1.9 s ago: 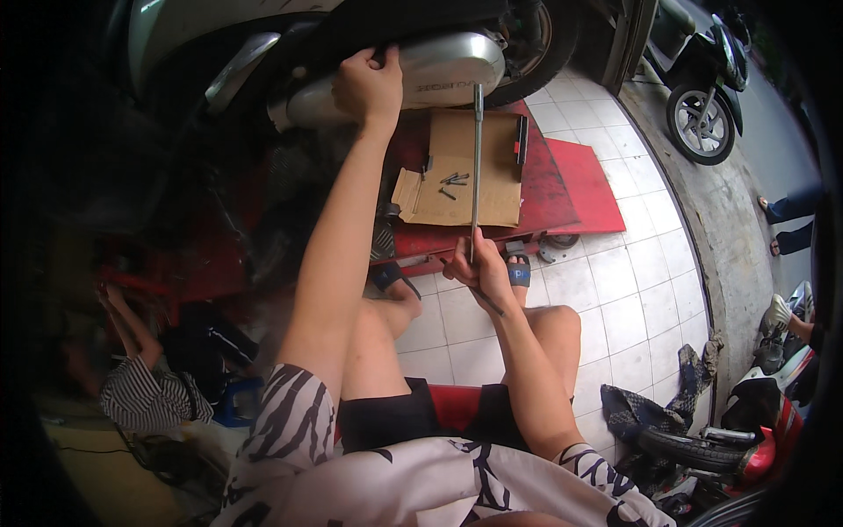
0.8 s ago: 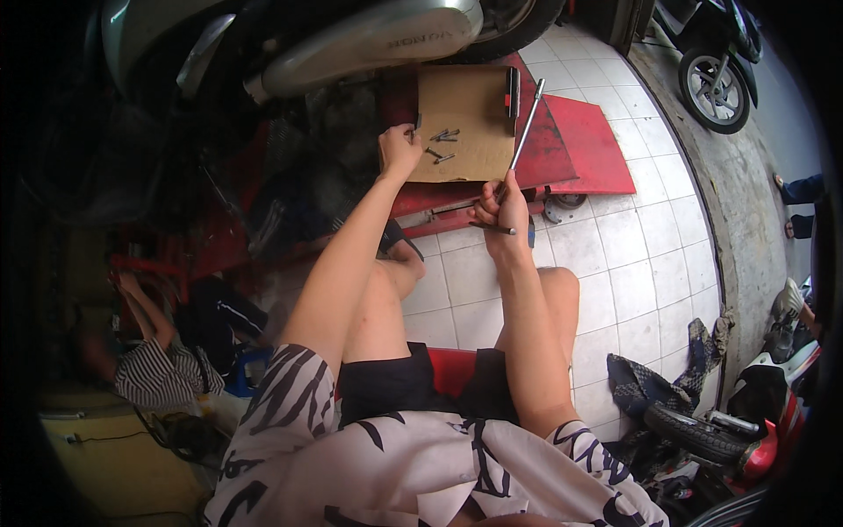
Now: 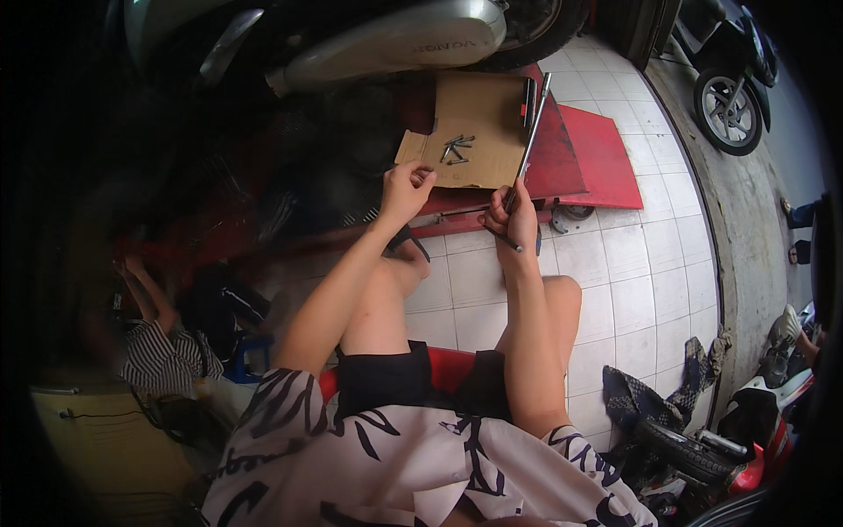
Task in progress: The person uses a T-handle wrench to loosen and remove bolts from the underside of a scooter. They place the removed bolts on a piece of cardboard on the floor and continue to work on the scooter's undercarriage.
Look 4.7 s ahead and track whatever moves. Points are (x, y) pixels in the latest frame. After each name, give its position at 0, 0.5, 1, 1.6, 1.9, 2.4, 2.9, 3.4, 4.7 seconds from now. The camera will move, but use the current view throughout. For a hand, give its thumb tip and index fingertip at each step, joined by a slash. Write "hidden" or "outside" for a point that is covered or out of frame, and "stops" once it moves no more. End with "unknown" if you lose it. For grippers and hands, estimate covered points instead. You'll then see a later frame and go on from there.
metal T-handle socket wrench: (526, 158) (508, 158) (369, 173) (320, 107) (291, 108) (289, 120) (268, 126) (298, 122) (281, 132)
left hand: (434, 174)/(430, 169) (333, 348)/(336, 339) (321, 346)/(299, 310) (295, 190)/(294, 180) (262, 171)/(253, 155) (289, 172)/(269, 168) (308, 170)/(314, 183) (313, 179)/(376, 211) (291, 242)/(241, 201)
right hand: (521, 178)/(499, 200) (506, 182)/(491, 204) (376, 215)/(389, 240) (350, 111)/(380, 137) (325, 108)/(329, 139) (323, 170)/(359, 182) (250, 128)/(255, 95) (308, 133)/(299, 154) (305, 117)/(282, 125)

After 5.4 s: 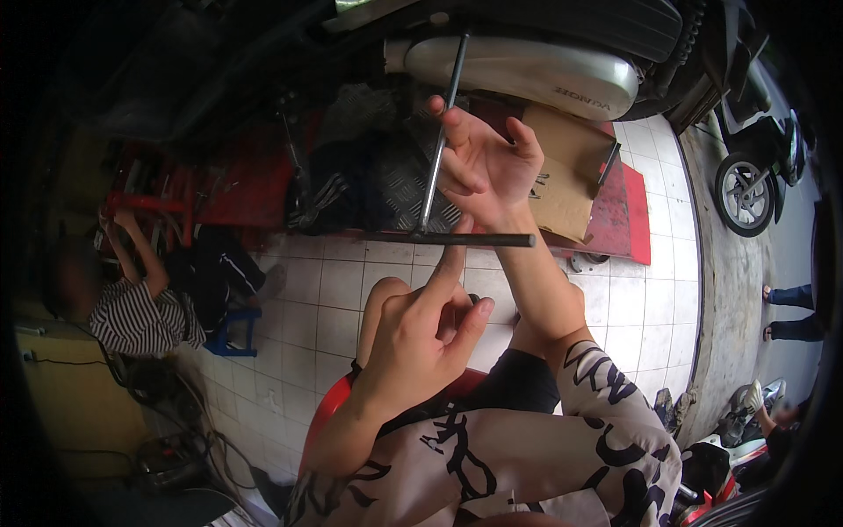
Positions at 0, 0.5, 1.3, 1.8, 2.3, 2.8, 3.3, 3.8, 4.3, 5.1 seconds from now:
metal T-handle socket wrench: (443, 136) (432, 134) (440, 123) (437, 127) (437, 132) (440, 130) (465, 136) (492, 144) (524, 223) (590, 219)
left hand: (473, 305)/(459, 228) (417, 239)/(416, 236) (463, 284)/(406, 203) (448, 284)/(392, 218) (480, 309)/(456, 236) (472, 311)/(435, 225) (444, 295)/(394, 218) (432, 309)/(440, 274) (472, 25)/(455, 19) (522, 177)/(516, 173)
right hand: (527, 123)/(435, 103) (469, 142)/(409, 142) (442, 137)/(425, 150) (447, 126)/(428, 140) (452, 121)/(430, 130) (461, 117)/(437, 121) (481, 109)/(458, 111) (496, 113)/(494, 136) (529, 224)/(528, 244) (599, 202)/(594, 218)

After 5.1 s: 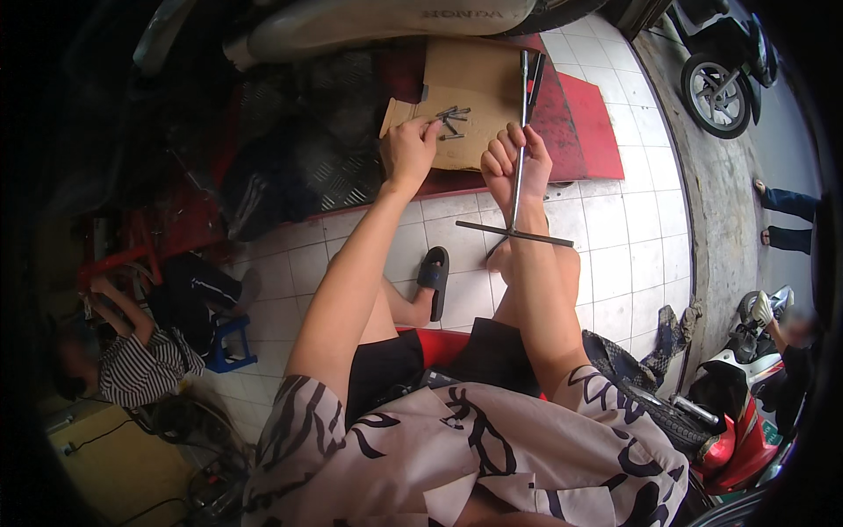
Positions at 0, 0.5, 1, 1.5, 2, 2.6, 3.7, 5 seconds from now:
metal T-handle socket wrench: (520, 148) (461, 147) (347, 149) (294, 211) (285, 164) (241, 153) (235, 140) (202, 151)
left hand: (436, 120)/(431, 117) (482, 259)/(484, 239) (396, 265)/(399, 256) (267, 308)/(270, 298) (350, 312)/(349, 304) (261, 255)/(256, 246) (259, 220)/(246, 227) (285, 260)/(252, 214)
right hand: (528, 126)/(524, 145) (466, 133)/(453, 154) (407, 219)/(356, 201) (409, 203)/(363, 191) (277, 164)/(256, 185) (243, 80)/(229, 94) (240, 72)/(234, 84) (203, 134)/(207, 147)

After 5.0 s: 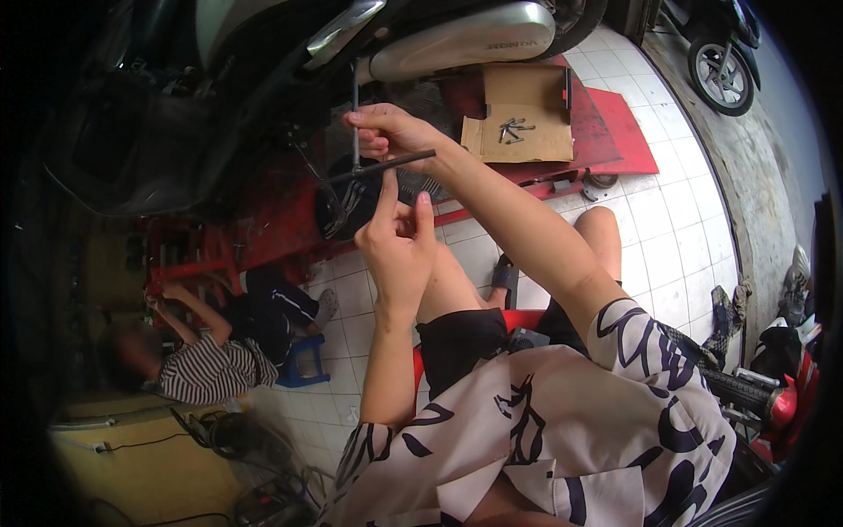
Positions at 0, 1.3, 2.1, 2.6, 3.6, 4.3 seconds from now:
left hand: (420, 197)/(395, 165) (384, 187)/(327, 158) (392, 201)/(339, 176) (396, 206)/(344, 184) (411, 193)/(345, 161) (424, 211)/(358, 169)
right hand: (352, 113)/(351, 125) (352, 98)/(349, 108) (352, 83)/(352, 95) (350, 83)/(350, 94) (353, 104)/(354, 124) (356, 95)/(350, 111)

